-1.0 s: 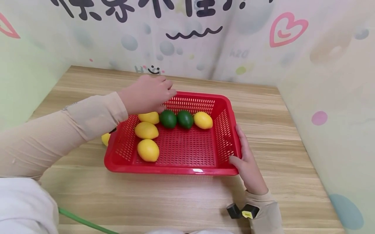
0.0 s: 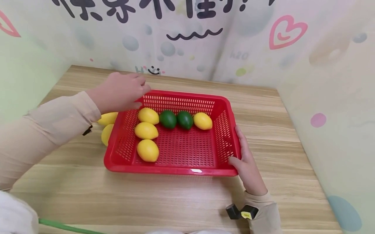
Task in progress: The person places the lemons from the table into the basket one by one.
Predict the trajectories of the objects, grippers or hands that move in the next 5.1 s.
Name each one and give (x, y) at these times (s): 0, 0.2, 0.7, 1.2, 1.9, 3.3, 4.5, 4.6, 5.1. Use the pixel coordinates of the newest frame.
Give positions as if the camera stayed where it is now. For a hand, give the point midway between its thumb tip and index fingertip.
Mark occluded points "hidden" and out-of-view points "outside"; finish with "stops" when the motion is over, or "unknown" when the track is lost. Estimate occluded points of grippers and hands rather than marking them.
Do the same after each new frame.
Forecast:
yellow lemon: (108, 118) (108, 118) (108, 118) (108, 118) (108, 118) (108, 116) (103, 100) (102, 98) (101, 95)
left hand: (141, 100) (132, 100) (121, 102) (108, 101) (105, 118) (109, 120) (102, 102) (102, 101) (101, 97)

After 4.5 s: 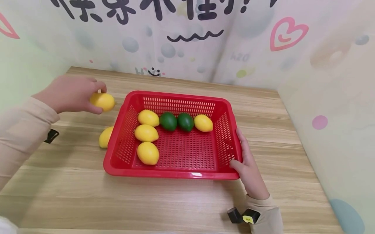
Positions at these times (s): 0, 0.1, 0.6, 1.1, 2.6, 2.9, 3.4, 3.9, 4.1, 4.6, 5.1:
yellow lemon: (103, 102) (103, 101) (101, 97) (105, 95) (132, 106) (135, 106) (139, 109) (145, 115) (148, 118) (158, 123) (167, 127)
left hand: (102, 104) (102, 103) (101, 99) (104, 97) (131, 107) (134, 107) (139, 111) (145, 117) (148, 120) (157, 125) (167, 128)

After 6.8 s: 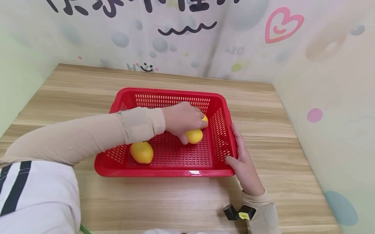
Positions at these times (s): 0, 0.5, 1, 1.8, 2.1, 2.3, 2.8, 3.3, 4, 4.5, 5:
yellow lemon: (193, 135) (199, 137) (203, 137) (204, 135) (203, 135) (203, 135) (200, 135) stops
left hand: (195, 137) (200, 138) (204, 137) (204, 135) (204, 135) (203, 136) (199, 128) (183, 120) (171, 118) (157, 117) (144, 117)

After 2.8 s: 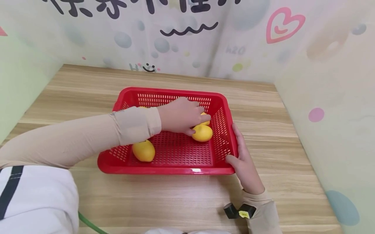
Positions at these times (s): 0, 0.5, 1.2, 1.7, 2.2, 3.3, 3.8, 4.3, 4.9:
left hand: (199, 127) (185, 119) (173, 117) (159, 116) (146, 116) (114, 114) (110, 122) (105, 134) (107, 137)

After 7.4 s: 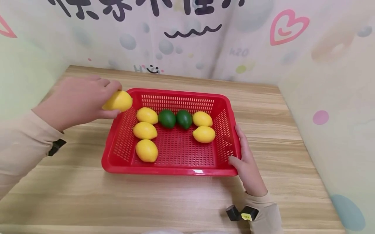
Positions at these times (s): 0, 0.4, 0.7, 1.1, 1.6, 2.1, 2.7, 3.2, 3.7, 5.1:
yellow lemon: (118, 101) (129, 104) (139, 106) (152, 110) (163, 116) (170, 125) (174, 133) (177, 140) (177, 140) (185, 136)
left hand: (116, 105) (129, 106) (138, 108) (151, 113) (163, 119) (171, 127) (175, 136) (178, 141) (178, 141) (185, 135)

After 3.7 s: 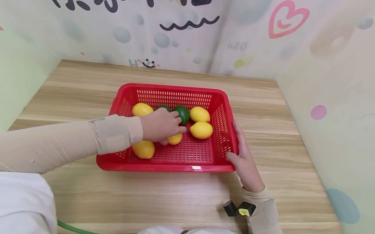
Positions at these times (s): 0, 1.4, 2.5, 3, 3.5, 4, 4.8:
yellow lemon: (173, 136) (182, 132) (177, 133) stops
left hand: (175, 138) (182, 132) (150, 116) (134, 112) (118, 111) (117, 123) unknown

